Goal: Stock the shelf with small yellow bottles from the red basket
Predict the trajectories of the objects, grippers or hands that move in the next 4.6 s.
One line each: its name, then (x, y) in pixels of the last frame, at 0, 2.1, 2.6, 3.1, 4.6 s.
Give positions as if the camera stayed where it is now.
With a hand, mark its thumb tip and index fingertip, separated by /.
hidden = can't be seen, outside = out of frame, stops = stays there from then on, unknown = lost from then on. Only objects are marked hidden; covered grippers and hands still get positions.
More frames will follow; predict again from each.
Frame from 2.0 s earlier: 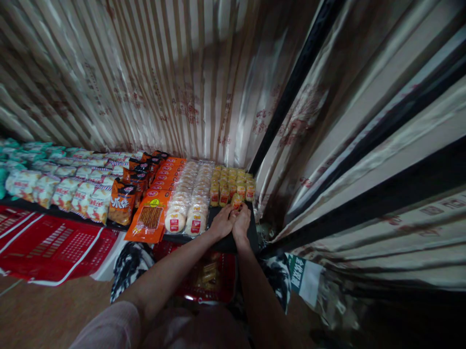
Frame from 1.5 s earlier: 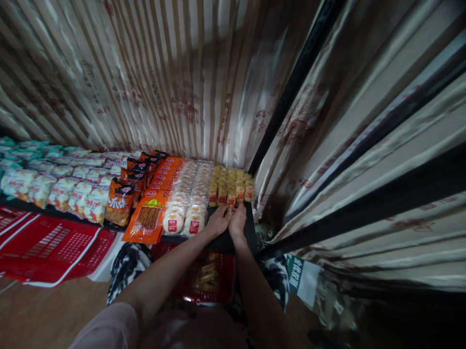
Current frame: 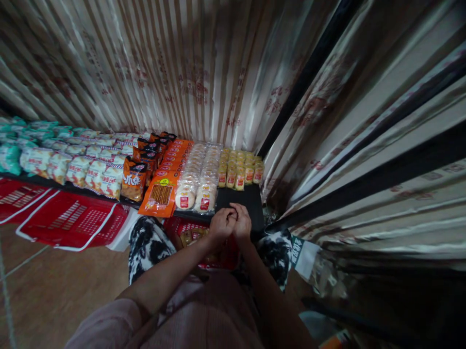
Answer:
small yellow packet with red label: hidden hidden hidden (207, 238) (230, 228)
left hand: (233, 215)/(237, 213) (213, 243)/(213, 245) unknown
right hand: (234, 215)/(229, 205) (212, 238)/(212, 239) unknown

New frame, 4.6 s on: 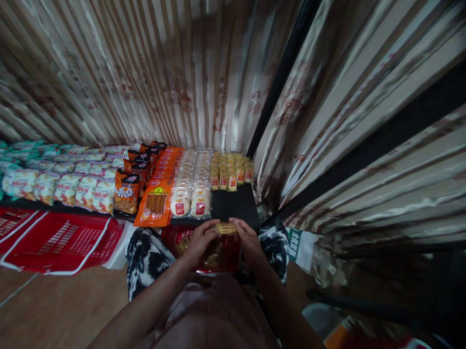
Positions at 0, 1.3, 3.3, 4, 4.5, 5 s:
small yellow packet with red label: (226, 229) (231, 210) (245, 183) (241, 182) stops
right hand: (234, 220)/(230, 220) (237, 211)/(241, 205) (243, 187)/(247, 183) (240, 193)/(242, 184) unknown

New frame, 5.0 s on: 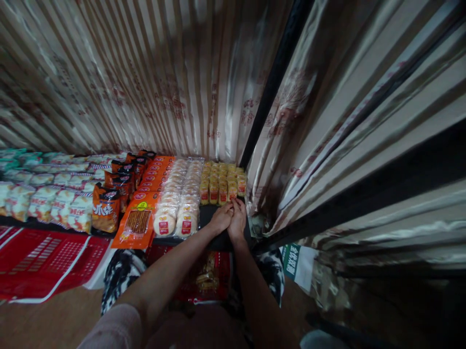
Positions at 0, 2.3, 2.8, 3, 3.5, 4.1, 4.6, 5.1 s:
small yellow packet with red label: hidden hidden (188, 266) (189, 269) (190, 269) (196, 269) (209, 250) (215, 240)

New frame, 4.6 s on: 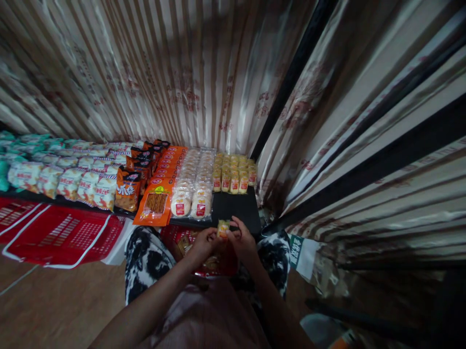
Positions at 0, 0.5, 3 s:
small yellow packet with red label: (224, 230) (229, 222) (218, 187)
left hand: (223, 238)/(223, 235) (228, 231)/(228, 226) (228, 200)/(228, 188)
right hand: (228, 230)/(231, 218) (233, 230)/(232, 222) (225, 199)/(221, 188)

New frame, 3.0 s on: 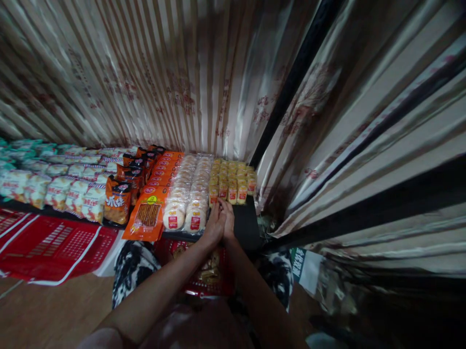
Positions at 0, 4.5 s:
left hand: (224, 213)/(224, 199) outside
right hand: (221, 211)/(217, 199) (204, 269)/(201, 268)

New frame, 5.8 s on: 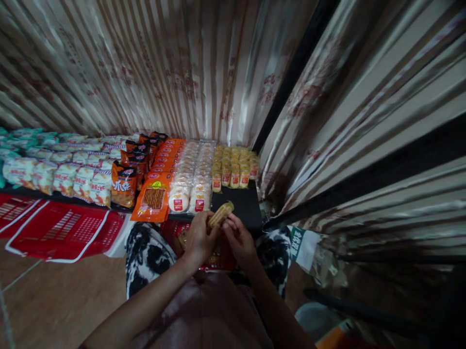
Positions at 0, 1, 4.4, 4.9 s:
small yellow packet with red label: (221, 214) (237, 207) (255, 175) (256, 175)
left hand: (218, 224)/(216, 218) (236, 214)/(236, 207) (257, 197)/(257, 196) (258, 192)/(258, 193)
right hand: (225, 224)/(225, 213) (242, 210)/(240, 206) unknown

